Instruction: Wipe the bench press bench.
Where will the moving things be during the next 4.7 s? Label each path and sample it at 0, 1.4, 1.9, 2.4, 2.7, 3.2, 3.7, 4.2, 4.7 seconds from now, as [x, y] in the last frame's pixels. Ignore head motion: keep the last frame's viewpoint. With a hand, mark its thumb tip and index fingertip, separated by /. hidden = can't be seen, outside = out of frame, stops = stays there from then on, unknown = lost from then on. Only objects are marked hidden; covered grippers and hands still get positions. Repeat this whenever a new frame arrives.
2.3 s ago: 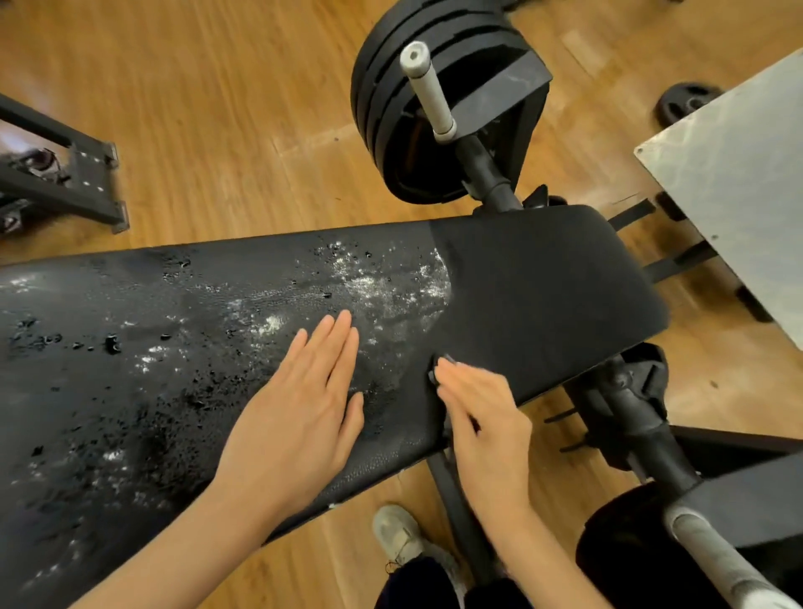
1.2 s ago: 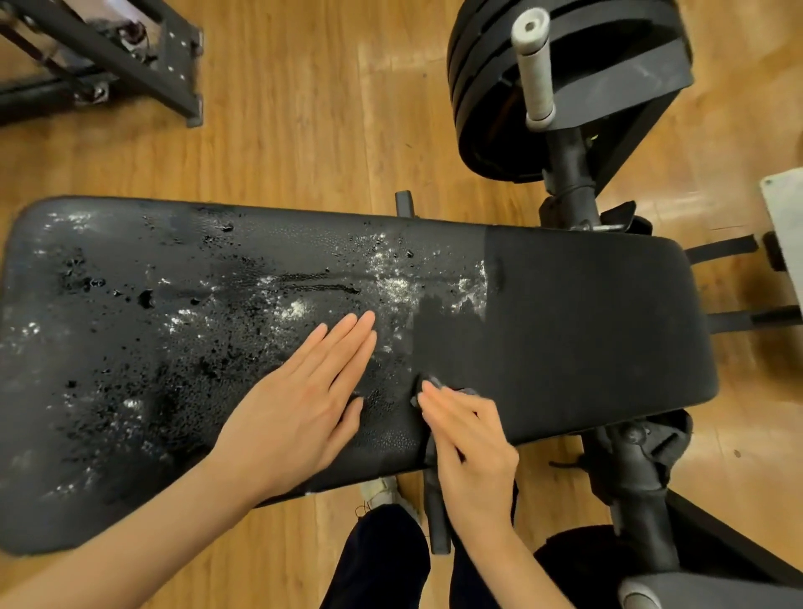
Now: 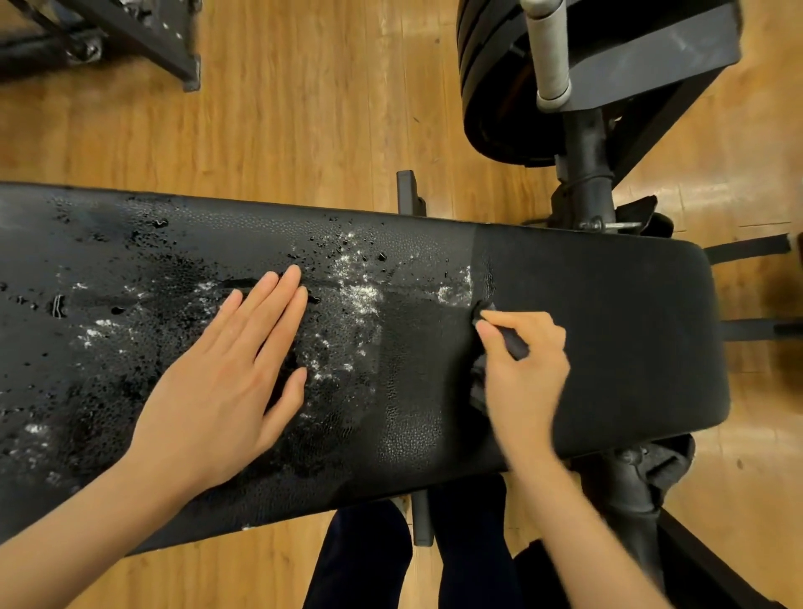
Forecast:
dark gray cleaning cloth: [492, 355] [446, 364] [443, 328] [417, 279] [418, 280] [422, 265] [487, 264] [411, 268] [390, 224]
left hand: [303, 364]/[294, 287] [304, 364]/[294, 287] [307, 363]/[297, 285] [304, 361]/[295, 282] [305, 362]/[297, 284] [259, 333]/[239, 263] stops
right hand: [483, 324]/[481, 315] [435, 330]/[431, 339] [428, 294]/[425, 301] [408, 241]/[405, 249] [406, 243]/[401, 249] [418, 246]/[410, 228] [486, 242]/[484, 222] [410, 254]/[408, 227] [387, 207]/[385, 189]

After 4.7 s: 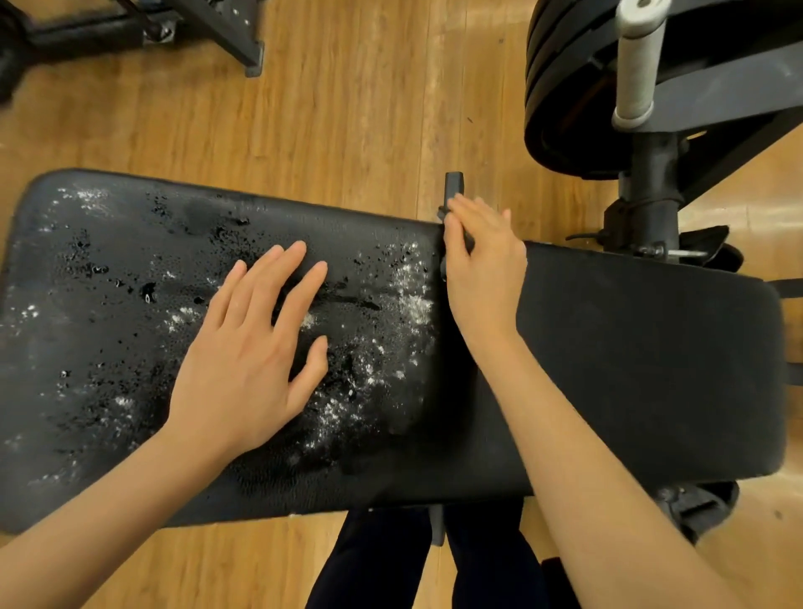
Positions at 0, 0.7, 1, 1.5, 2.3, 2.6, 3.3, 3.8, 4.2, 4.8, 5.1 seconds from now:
dark gray cleaning cloth: [452, 239] [476, 280] [493, 274] [442, 256] [397, 285] [425, 308] [383, 352] [404, 277] [419, 279] [427, 402] [411, 369]
right hand: [452, 222]/[451, 204] [462, 250]/[466, 225] [481, 258]/[481, 228] [410, 230]/[407, 207] [372, 259]/[367, 235] [414, 277]/[405, 257] [369, 330]/[359, 339] [400, 240]/[390, 247] [410, 237]/[403, 247] [412, 370]/[405, 380] [408, 329]/[400, 345]

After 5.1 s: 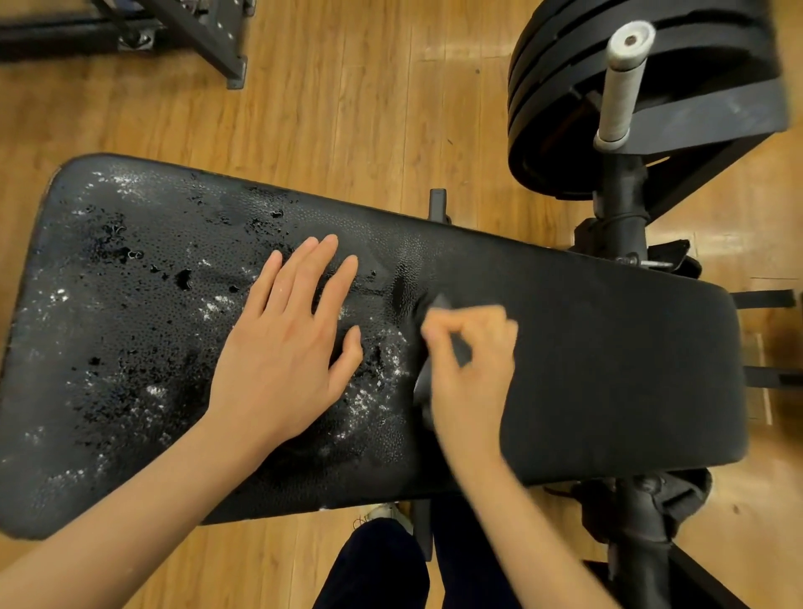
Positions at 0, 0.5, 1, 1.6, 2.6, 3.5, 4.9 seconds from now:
dark gray cleaning cloth: [437, 357] [449, 336] [432, 272] [485, 324] [440, 375] [393, 398] [412, 399]
left hand: [352, 321]/[337, 257] [353, 321]/[338, 257] [353, 321]/[338, 258] [293, 334]/[279, 265] stops
right hand: [433, 319]/[426, 334] [446, 302]/[442, 310] [432, 238]/[426, 240] [486, 293]/[483, 293] [429, 356]/[424, 358] [388, 369]/[377, 372] [402, 356]/[395, 369]

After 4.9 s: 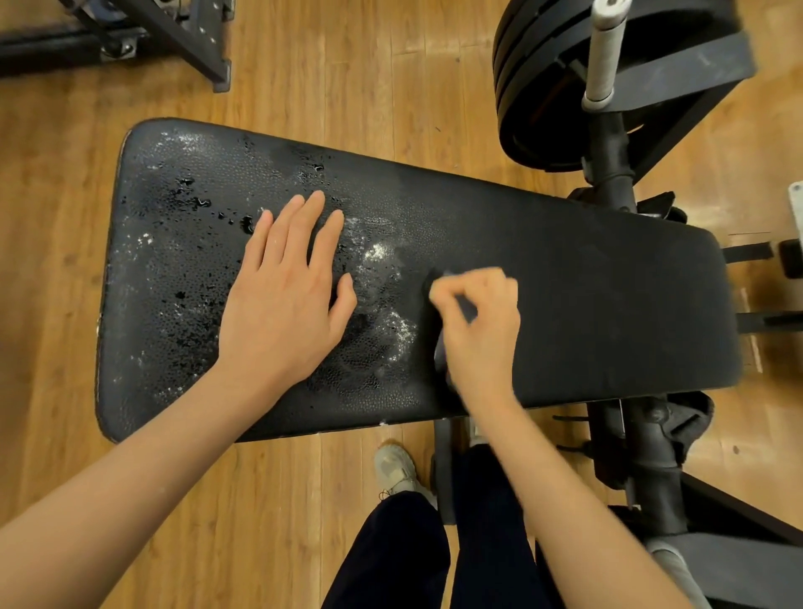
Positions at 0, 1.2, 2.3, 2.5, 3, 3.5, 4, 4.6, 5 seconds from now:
dark gray cleaning cloth: [449, 326] [424, 316] [411, 355] [442, 330] [399, 382] [461, 393] [350, 406] [437, 378] [374, 386]
left hand: [342, 269]/[324, 209] [282, 330]/[273, 265] [283, 331]/[274, 267] [284, 332]/[276, 267] [286, 330]/[275, 266] [282, 329]/[272, 266] [285, 329]/[275, 264] [283, 326]/[274, 264] [285, 341]/[289, 276]
right hand: [437, 290]/[432, 301] [424, 284]/[412, 295] [399, 320]/[393, 328] [443, 291]/[433, 299] [379, 364]/[375, 371] [434, 383]/[431, 388] [312, 379]/[323, 394] [452, 345]/[444, 381] [363, 366]/[362, 359]

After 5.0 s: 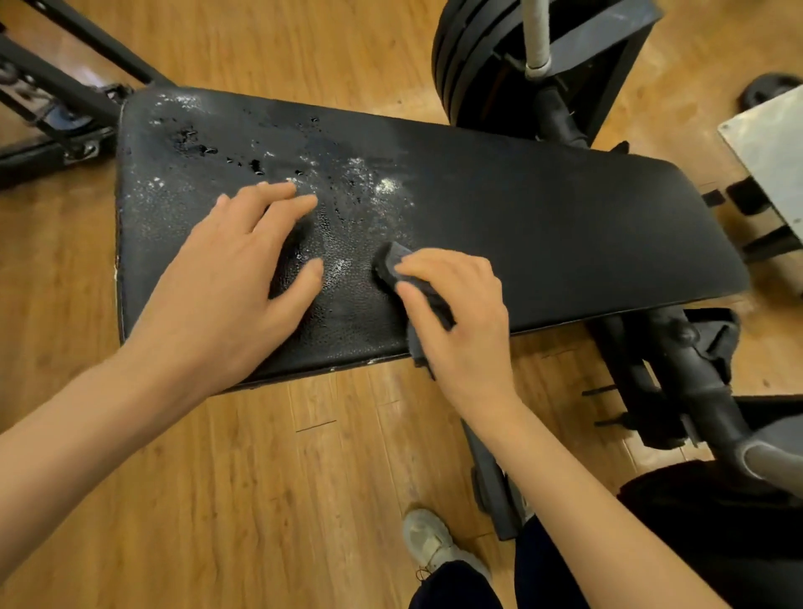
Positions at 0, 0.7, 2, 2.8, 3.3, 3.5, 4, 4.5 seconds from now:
dark gray cleaning cloth: [418, 301] [483, 284] [446, 342] [433, 334] [376, 315] [376, 302] [423, 248] [378, 301]
left hand: [319, 258]/[309, 203] [305, 331]/[313, 278] [252, 333]/[310, 334] [242, 275]/[306, 280] [260, 289]/[308, 280] [261, 289]/[305, 279] [255, 284]/[302, 288] [270, 290]/[306, 279]
right hand: [402, 281]/[400, 275] [493, 293]/[497, 262] [439, 351]/[485, 348] [419, 341]/[472, 339] [368, 295]/[376, 278] [375, 285]/[380, 267] [421, 235]/[404, 231] [363, 286]/[348, 275]

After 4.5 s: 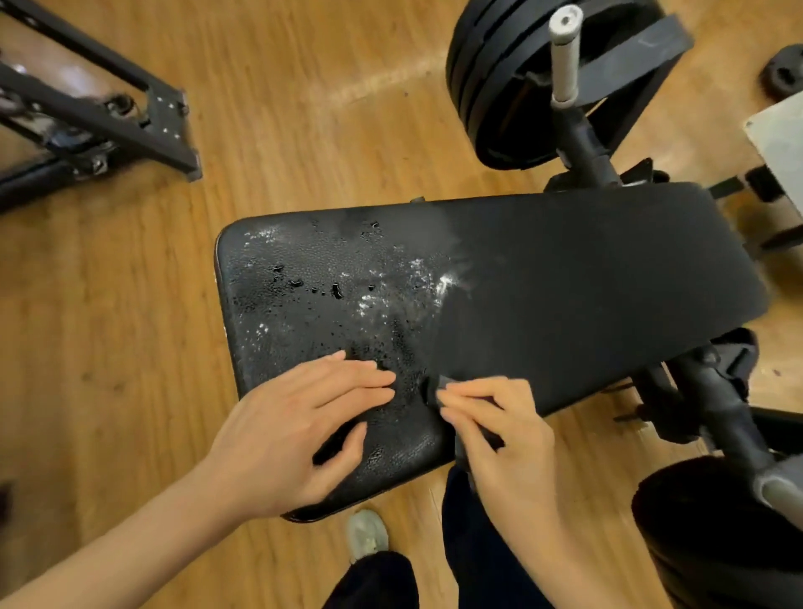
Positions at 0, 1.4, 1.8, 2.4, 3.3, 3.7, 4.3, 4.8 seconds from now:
dark gray cleaning cloth: [457, 417] [485, 285] [451, 322] [468, 264] [372, 200] [375, 241] [438, 254] [442, 271]
left hand: [370, 422]/[390, 395] [348, 303]/[339, 262] [346, 308]/[340, 263] [348, 304]/[341, 263] stops
right hand: [441, 401]/[427, 391] [482, 266]/[469, 265] [444, 294]/[433, 295] [467, 227]/[459, 222] [388, 205]/[372, 191] [385, 249]/[372, 221] [433, 246]/[425, 246] [431, 256]/[427, 261]

